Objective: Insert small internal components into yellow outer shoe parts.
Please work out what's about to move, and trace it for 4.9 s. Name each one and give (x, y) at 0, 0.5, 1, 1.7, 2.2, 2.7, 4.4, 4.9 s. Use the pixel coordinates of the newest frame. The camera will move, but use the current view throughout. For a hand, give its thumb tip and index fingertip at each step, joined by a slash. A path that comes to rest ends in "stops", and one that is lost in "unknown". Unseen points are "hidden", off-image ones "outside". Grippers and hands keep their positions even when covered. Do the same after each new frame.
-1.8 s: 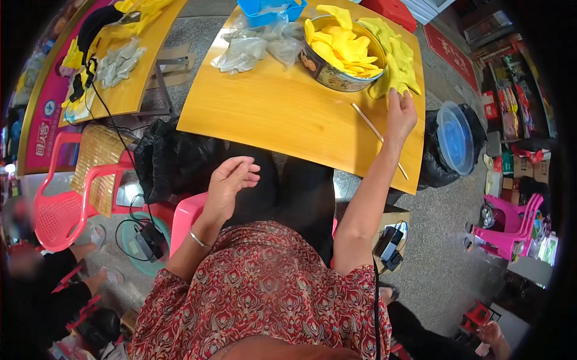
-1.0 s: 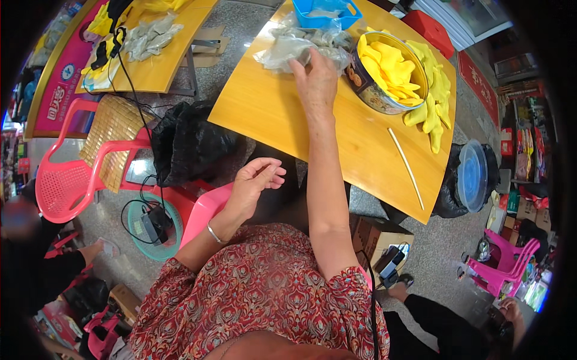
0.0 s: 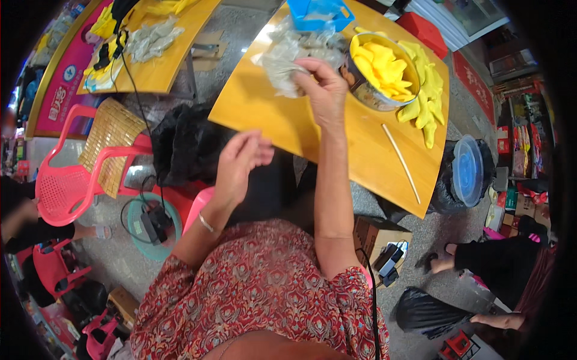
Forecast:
small clear packet of grey filling: (287, 72) (285, 128) (333, 130) (347, 141) (356, 143) (333, 175) (339, 151) (322, 140)
yellow fabric shoe part: hidden hidden hidden hidden (355, 70) (325, 137) (324, 118) (316, 110)
left hand: (252, 140)/(261, 135) (270, 126)/(270, 112) (290, 122)/(291, 111) (353, 48)/(346, 47) (353, 63)/(343, 60) (318, 136)/(317, 125) (286, 119)/(291, 110) (305, 129)/(298, 110)
right hand: (295, 78)/(294, 68) (312, 121)/(319, 96) (344, 129)/(344, 115) (361, 137)/(355, 121) (374, 129)/(363, 116) (340, 149)/(335, 147) (345, 129)/(343, 129) (327, 119)/(337, 110)

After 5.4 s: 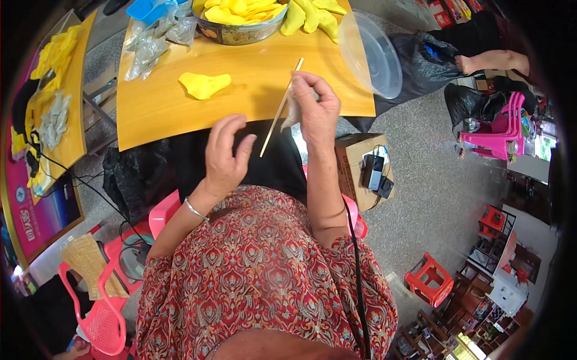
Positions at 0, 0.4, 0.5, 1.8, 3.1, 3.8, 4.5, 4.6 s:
small clear packet of grey filling: (294, 108) (297, 107) (304, 106) (292, 140) hidden hidden hidden hidden
thin wooden stick: (281, 108) (285, 99) (291, 94) (315, 72) stops
round clear plastic lid: (371, 56) (371, 56) (371, 56) (371, 56) hidden hidden (321, 139) (310, 130)
left hand: (249, 135)/(243, 118) (281, 131)/(286, 136) (285, 130)/(292, 137) (235, 156)/(238, 146) (222, 164)/(218, 149) (223, 164)/(220, 147) (246, 147)/(244, 141) (243, 152)/(241, 143)
right hand: (292, 80)/(291, 74) (303, 80)/(302, 78) (311, 80)/(310, 78) (288, 112)/(276, 118) (302, 118)/(298, 125) (305, 127)/(300, 133) (326, 137)/(328, 140) (322, 129)/(315, 130)

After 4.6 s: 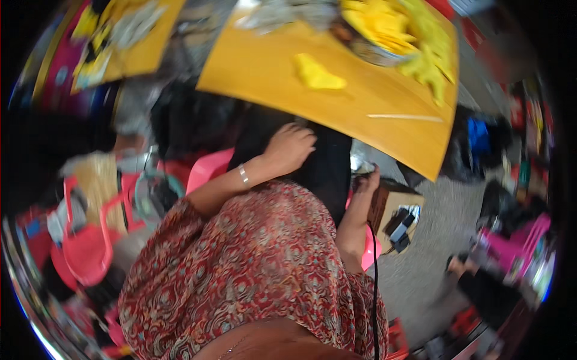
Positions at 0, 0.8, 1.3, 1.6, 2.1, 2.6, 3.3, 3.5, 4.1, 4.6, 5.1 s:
small clear packet of grey filling: hidden hidden (369, 203) (379, 176) hidden hidden hidden hidden hidden hidden (324, 143)
round clear plastic lid: (362, 158) (363, 152) (365, 150) (377, 131) hidden hidden hidden hidden hidden hidden hidden
left hand: (309, 151)/(311, 141) (336, 176)/(347, 164) (336, 167)/(336, 162) (330, 177)/(328, 172) (337, 167)/(335, 162) (328, 185)/(331, 176) (324, 186)/(327, 170) (324, 191)/(328, 175) (321, 188)/(321, 174) (323, 174)/(325, 155) (308, 137)/(313, 135)
right hand: (373, 163)/(367, 161) (372, 189)/(370, 185) (378, 183)/(373, 183) (387, 158)/(382, 158) (364, 141)/(353, 139) (359, 142)/(357, 135) (359, 115)/(357, 110) (367, 117)/(365, 111) (362, 117)/(356, 110) (369, 114)/(364, 109) (335, 125)/(333, 115)

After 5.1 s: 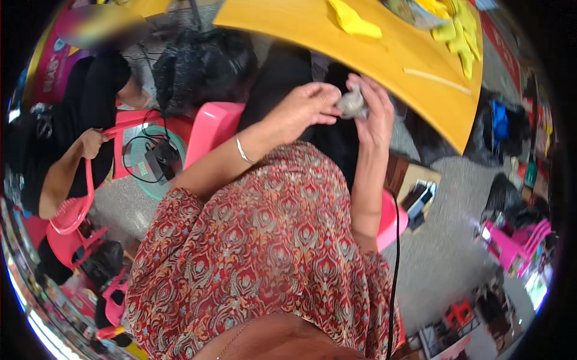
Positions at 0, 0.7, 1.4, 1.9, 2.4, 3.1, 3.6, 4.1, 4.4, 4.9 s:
small clear packet of grey filling: (351, 103) (327, 92) (334, 86) (340, 91) (374, 104) (360, 104) (346, 96) (342, 104) (365, 105) (361, 106)
yellow fabric shoe part: (353, 20) (353, 20) (353, 20) (353, 20) (349, 21) (338, 28) (341, 63) (314, 135) (307, 131) (310, 124)
left hand: (335, 94)/(339, 94) (317, 81)/(320, 77) (320, 79)/(327, 73) (329, 86)/(329, 72) (328, 22)/(336, 9) (330, 17)/(339, 7) (337, 64)/(340, 54) (338, 84)/(340, 81) (322, 120)/(324, 108) (300, 135)/(313, 125)
right hand: (365, 85)/(362, 75) (341, 93)/(345, 71) (350, 93)/(358, 66) (358, 95)/(363, 81) (388, 94)/(391, 85) (371, 89)/(366, 79) (351, 84)/(353, 73) (344, 85)/(342, 82) (373, 86)/(372, 80) (369, 87)/(368, 82)

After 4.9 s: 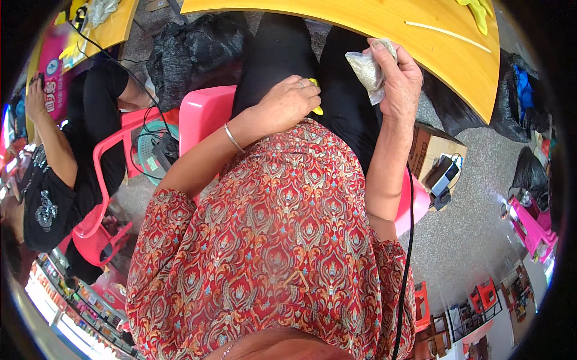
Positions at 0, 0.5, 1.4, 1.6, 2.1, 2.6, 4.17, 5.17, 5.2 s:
small clear packet of grey filling: (370, 69) (356, 88) (353, 87) (348, 85) (335, 77) (335, 65) (324, 76) (324, 67) (324, 66)
yellow fabric shoe part: (316, 97) (308, 60) (331, 59) (328, 59) (308, 34) (334, 30) (309, 35) (327, 28) (323, 28)
left hand: (306, 110)/(319, 97) (296, 43)/(305, 40) (295, 37)/(313, 41) (307, 55)/(314, 48) (296, 42)/(291, 38) (314, 55)/(315, 46) (311, 51)/(312, 43) stops
right hand: (375, 46)/(373, 41) (345, 64)/(338, 51) (338, 54)/(338, 50) (335, 56)/(333, 51) (338, 64)/(338, 33) (342, 51)/(353, 37) (323, 71)/(322, 57) (325, 69)/(321, 54) (326, 67)/(322, 52)

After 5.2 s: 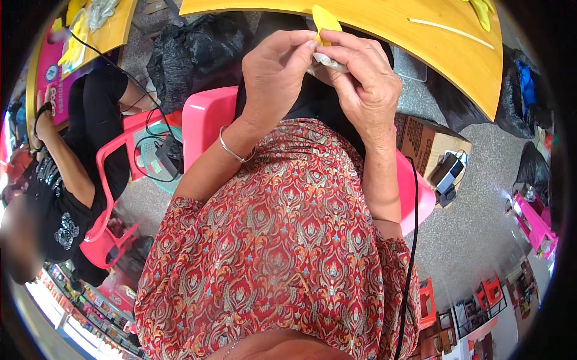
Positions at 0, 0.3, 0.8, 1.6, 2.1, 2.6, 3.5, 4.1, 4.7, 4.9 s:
small clear packet of grey filling: (327, 63) (338, 57) (347, 77) (356, 81) (359, 83) (342, 86) (353, 80) (337, 87) (345, 96) (355, 88)
yellow fabric shoe part: (325, 24) (325, 22) (336, 34) (351, 45) (351, 46) (317, 42) (337, 41) (321, 40) (334, 54) (345, 53)
left hand: (310, 46)/(313, 38) (318, 49)/(320, 41) (325, 59)/(333, 50) (343, 72)/(344, 63) (346, 71)/(344, 62) (325, 66)/(328, 44) (340, 70)/(334, 60) (319, 66)/(318, 56) (334, 82)/(336, 76) (338, 70)/(337, 57)
right hand: (329, 64)/(325, 48) (339, 58)/(338, 44) (342, 56)/(346, 34) (356, 58)/(360, 49) (357, 56)/(365, 50) (344, 67)/(336, 51) (352, 53)/(358, 43) (338, 75)/(334, 54) (339, 63)/(342, 48) (351, 55)/(354, 51)

